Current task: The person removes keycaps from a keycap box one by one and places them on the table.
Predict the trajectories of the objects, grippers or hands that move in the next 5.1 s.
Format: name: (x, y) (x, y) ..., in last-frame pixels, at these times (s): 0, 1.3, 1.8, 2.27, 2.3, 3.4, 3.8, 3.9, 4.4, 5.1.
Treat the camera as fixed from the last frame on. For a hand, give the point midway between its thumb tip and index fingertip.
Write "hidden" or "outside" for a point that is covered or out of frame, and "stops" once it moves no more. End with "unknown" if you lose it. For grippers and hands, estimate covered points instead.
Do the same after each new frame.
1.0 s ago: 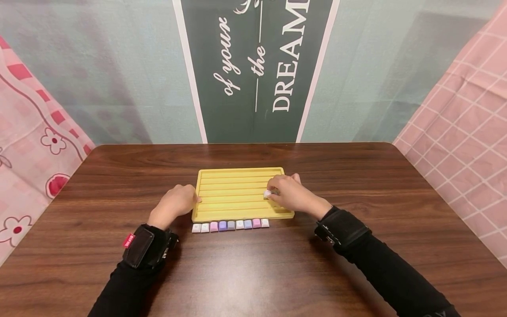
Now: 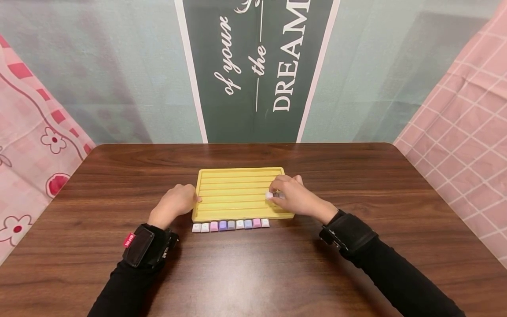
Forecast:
white keycap: (269, 195) (272, 211) (272, 217) (274, 221) stops
right hand: (275, 200) (278, 216) (280, 223) stops

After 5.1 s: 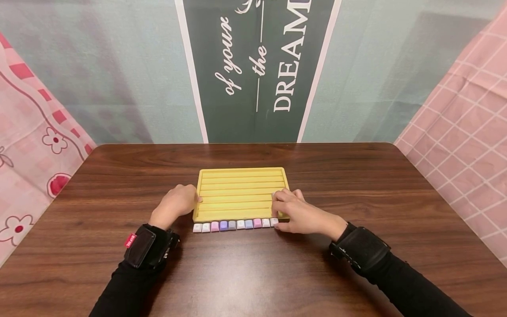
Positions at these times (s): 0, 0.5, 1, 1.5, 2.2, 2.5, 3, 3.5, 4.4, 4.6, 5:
right hand: (281, 226) (281, 224) (281, 212) (281, 201) stops

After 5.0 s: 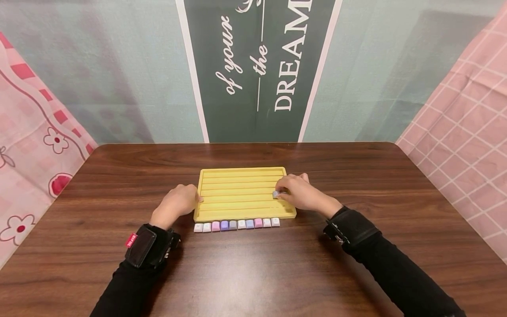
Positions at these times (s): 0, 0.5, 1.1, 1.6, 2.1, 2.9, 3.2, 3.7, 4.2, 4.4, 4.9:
gray keycap: (276, 195) (278, 194) (280, 195) (282, 201) (283, 210) (285, 219) stops
right hand: (282, 197) (284, 196) (286, 198) (288, 205) (288, 214) (293, 223) stops

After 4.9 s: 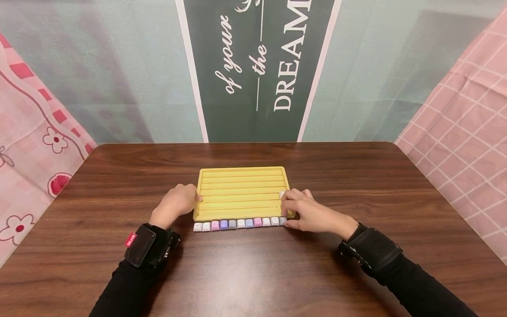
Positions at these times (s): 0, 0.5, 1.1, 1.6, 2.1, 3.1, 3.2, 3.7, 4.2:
right hand: (291, 224) (291, 224) (291, 212) (290, 203) (289, 196) stops

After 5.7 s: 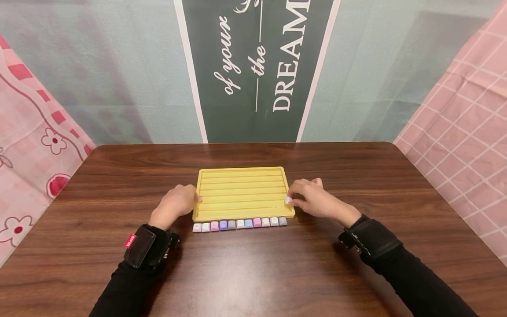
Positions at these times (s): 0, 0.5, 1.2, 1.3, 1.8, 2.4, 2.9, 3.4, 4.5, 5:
white keycap: (288, 201) (289, 207) (291, 215) (291, 216) (292, 222) stops
right hand: (294, 205) (296, 211) (298, 219) (298, 220) stops

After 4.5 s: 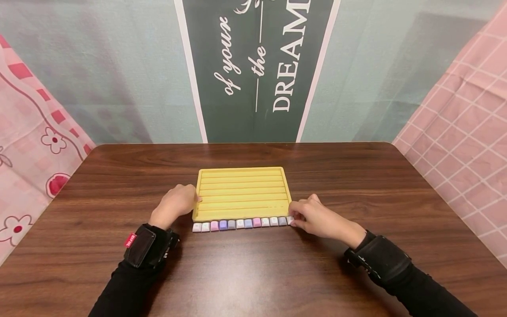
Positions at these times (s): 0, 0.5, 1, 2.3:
right hand: (298, 224) (298, 224) (298, 224) (306, 201)

